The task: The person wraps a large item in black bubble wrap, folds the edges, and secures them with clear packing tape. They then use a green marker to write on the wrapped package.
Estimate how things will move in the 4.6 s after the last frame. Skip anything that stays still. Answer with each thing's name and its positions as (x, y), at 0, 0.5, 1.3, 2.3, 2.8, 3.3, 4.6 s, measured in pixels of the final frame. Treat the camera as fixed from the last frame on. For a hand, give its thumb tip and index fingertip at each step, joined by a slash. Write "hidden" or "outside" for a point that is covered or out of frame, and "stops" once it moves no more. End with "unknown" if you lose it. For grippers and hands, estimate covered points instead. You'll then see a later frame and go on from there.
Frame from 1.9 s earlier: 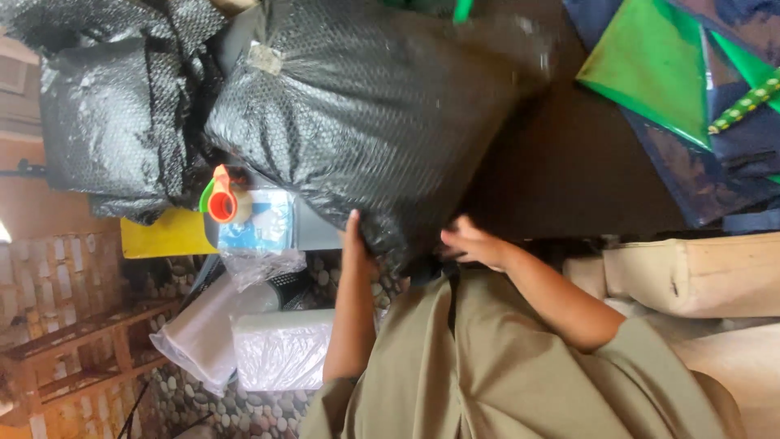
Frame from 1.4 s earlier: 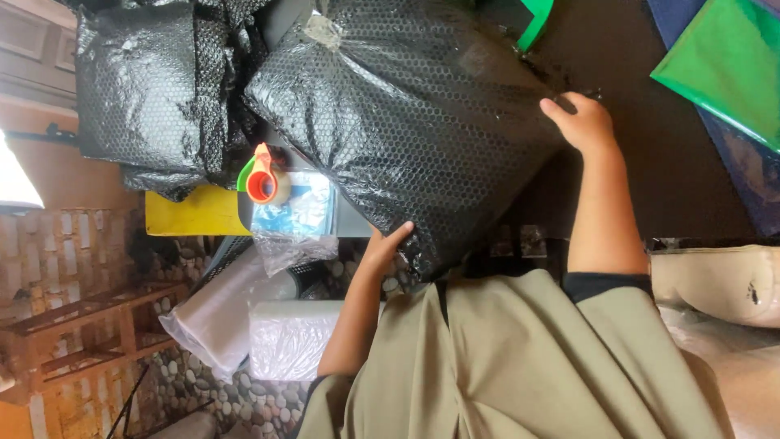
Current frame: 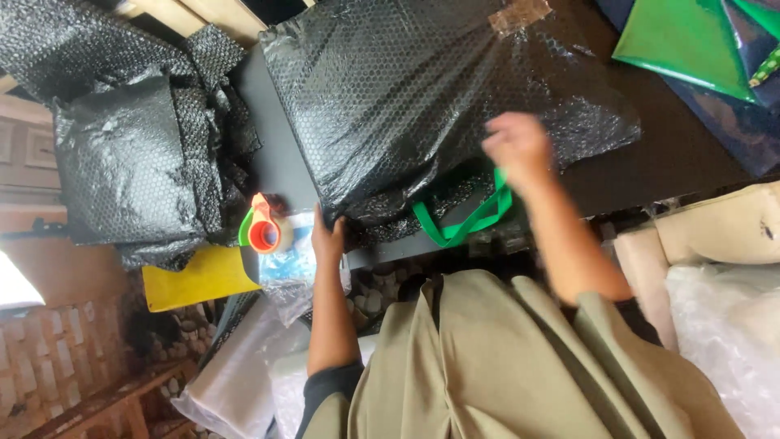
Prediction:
large black bubble-wrapped package: (420, 104) (419, 106) (433, 108) (415, 105) (413, 110) (416, 109) (405, 109)
left hand: (342, 218)/(317, 204) (347, 216)/(327, 211) (442, 185)/(444, 184) (453, 207)/(457, 202) (435, 195)/(444, 179) (456, 214)/(444, 171) (440, 176)/(465, 171)
right hand: (491, 143)/(493, 128) (589, 106)/(592, 107) (501, 222)/(484, 199) (503, 84)/(499, 78) (527, 146)/(544, 137) (475, 192)/(470, 164) (481, 151)/(496, 120)

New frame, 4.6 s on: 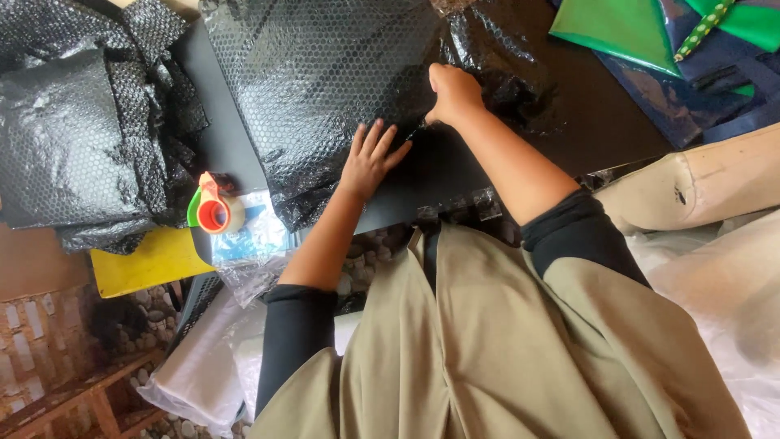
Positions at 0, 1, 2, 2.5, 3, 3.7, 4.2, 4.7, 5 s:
large black bubble-wrapped package: (347, 79) (366, 80) (360, 77) (367, 71) (369, 65) (379, 59) (358, 71) (361, 84) (356, 86)
piece of clear tape: (485, 201) (485, 201) (424, 156) (406, 134) (401, 124) hidden hidden hidden hidden
left hand: (387, 149)/(410, 143) (369, 140)/(415, 113) (364, 138)/(413, 113) (374, 146)/(413, 118) (375, 145)/(410, 116) (332, 163)/(320, 140) (287, 215)/(272, 210) (300, 211)/(291, 207) (321, 229)/(294, 192)
right hand: (426, 123)/(437, 91) (474, 140)/(485, 144) (433, 167)/(439, 164) (412, 136)/(424, 135) (401, 133)/(405, 123) (398, 123)/(398, 110) (393, 133)/(390, 128) (323, 192)/(312, 187) (333, 206)/(323, 202)

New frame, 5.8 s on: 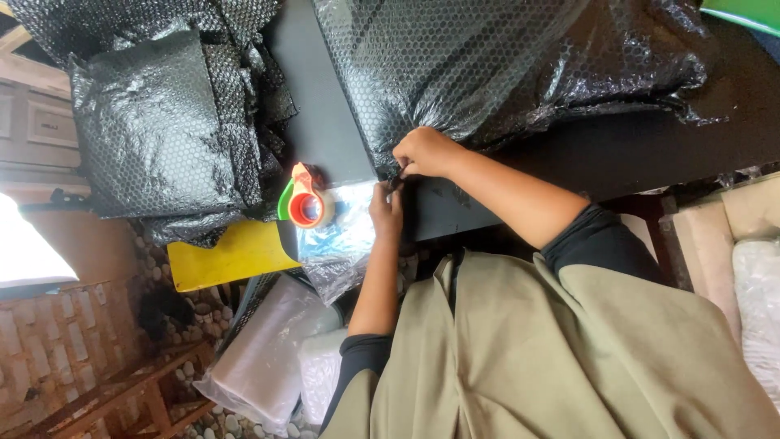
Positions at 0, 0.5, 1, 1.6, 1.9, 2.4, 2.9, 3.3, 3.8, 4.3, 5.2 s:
large black bubble-wrapped package: (481, 55) (485, 57) (472, 73) (455, 77) (476, 82) (478, 76) (476, 73) (478, 69) (478, 60) (490, 49) (513, 22)
piece of clear tape: hidden hidden (597, 209) (583, 211) (537, 179) (400, 164) (395, 159) (405, 166) hidden hidden hidden
left hand: (397, 187)/(390, 187) (387, 166)/(379, 181) (386, 159)/(378, 178) (384, 160)/(375, 176) (387, 161)/(378, 176) (386, 161)/(378, 176) (396, 167)/(377, 178) (398, 167)/(377, 178) (399, 166)/(380, 175) (379, 145)/(358, 140) (619, 141)/(620, 144)
right hand: (401, 179)/(407, 165) (398, 168)/(399, 141) (583, 137)/(582, 139) (591, 207)/(595, 205) (544, 190)/(548, 185) (402, 159)/(409, 157) (401, 160)/(408, 156) (417, 170)/(415, 161) (420, 175)/(412, 154) (653, 171)/(661, 161) (638, 136)/(634, 114)

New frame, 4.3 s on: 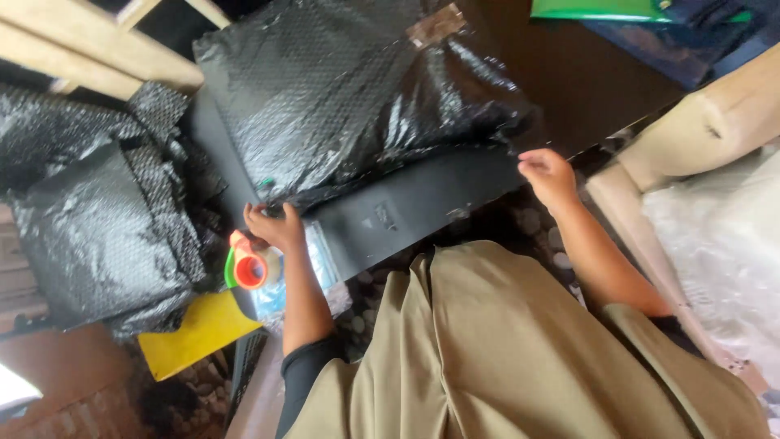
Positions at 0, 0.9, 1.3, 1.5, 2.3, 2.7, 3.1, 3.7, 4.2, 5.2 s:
large black bubble-wrapped package: (360, 98) (345, 88) (348, 90) (344, 91) (362, 109) (369, 129) (372, 130) (370, 123) (364, 107) (350, 84)
left hand: (290, 201)/(268, 203) (486, 145)/(488, 148) (494, 131)/(493, 133) (488, 131)/(489, 133) (472, 149)/(466, 153) (444, 244)/(441, 250) (456, 238)/(459, 239) (448, 240)/(449, 244) (501, 147)/(496, 147) (486, 88)/(483, 101)
right hand: (516, 165)/(521, 154) (496, 139)/(487, 122) (502, 155)/(488, 124) (496, 141)/(492, 135) (498, 119)/(507, 113) (495, 117)/(507, 112) (496, 115)/(509, 110) (496, 114)/(508, 109) (500, 114)/(502, 108) (493, 110)/(497, 115)

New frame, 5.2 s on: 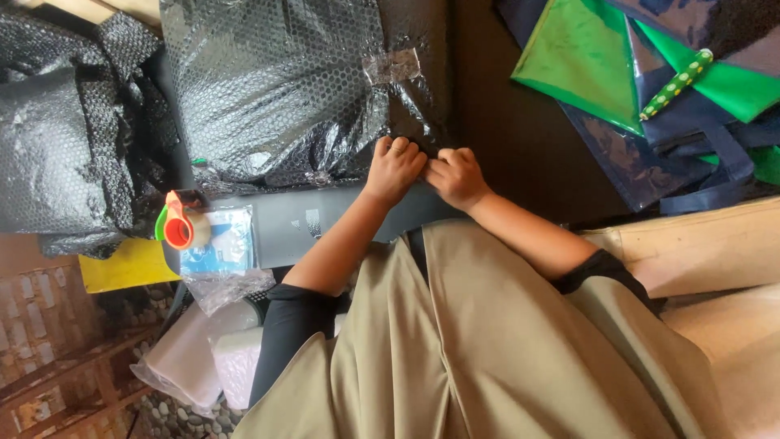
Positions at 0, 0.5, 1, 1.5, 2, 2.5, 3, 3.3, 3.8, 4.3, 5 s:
large black bubble-wrapped package: (305, 91) (311, 83) stops
feather duster with green dotted handle: (729, 37) (729, 37) (747, 9) outside (255, 130) (234, 161) (230, 156) (269, 56) (355, 34) (350, 20) (353, 134)
left hand: (419, 153)/(415, 163) (395, 145)/(380, 123) (252, 165)/(232, 161) (245, 200)/(242, 203) (180, 252)/(192, 273) (166, 247)/(163, 263) (236, 181)/(171, 168) (256, 172)/(210, 152) (253, 169)/(208, 151) (244, 167)/(211, 152) (239, 168)/(212, 154)
right hand: (424, 174)/(428, 179) (434, 152)/(429, 146) (649, 57)/(695, 44) (632, 39)/(650, 39) (350, 122)/(340, 106) (324, 154)/(316, 133) (325, 167)/(322, 144) (356, 156)/(357, 131) (411, 136)/(415, 106) (410, 120)/(414, 94) (463, 176)/(457, 154)

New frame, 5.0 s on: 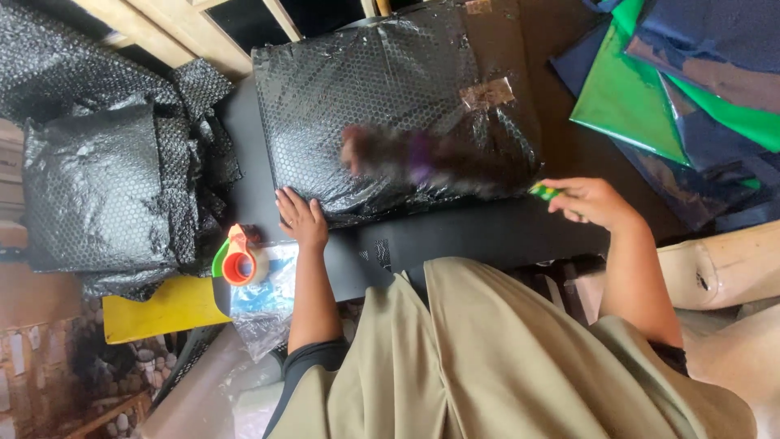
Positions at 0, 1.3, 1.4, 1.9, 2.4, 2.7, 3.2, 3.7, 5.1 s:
large black bubble-wrapped package: (396, 107) (396, 107) (396, 107) (422, 140) (413, 165) (402, 133) (393, 131) stops
feather duster with green dotted handle: (445, 162) (609, 82) (593, 93) (595, 92) (595, 92) (595, 92) (594, 84) (344, 140) (358, 170)
left hand: (314, 200)/(286, 187) (309, 203)/(267, 195) (295, 204)/(271, 205) (230, 238)/(250, 224) (204, 231)/(193, 205) (311, 207)/(279, 193) (307, 206)/(280, 194) (311, 208)/(282, 200) (308, 214)/(278, 206)
right hand: (556, 196)/(547, 177) (590, 181)/(602, 168) (582, 183)/(599, 171) (602, 164)/(596, 155) (630, 145)/(639, 81) (515, 154)/(522, 122) (586, 167)/(590, 156) (430, 151)/(436, 141) (445, 158)/(467, 149)

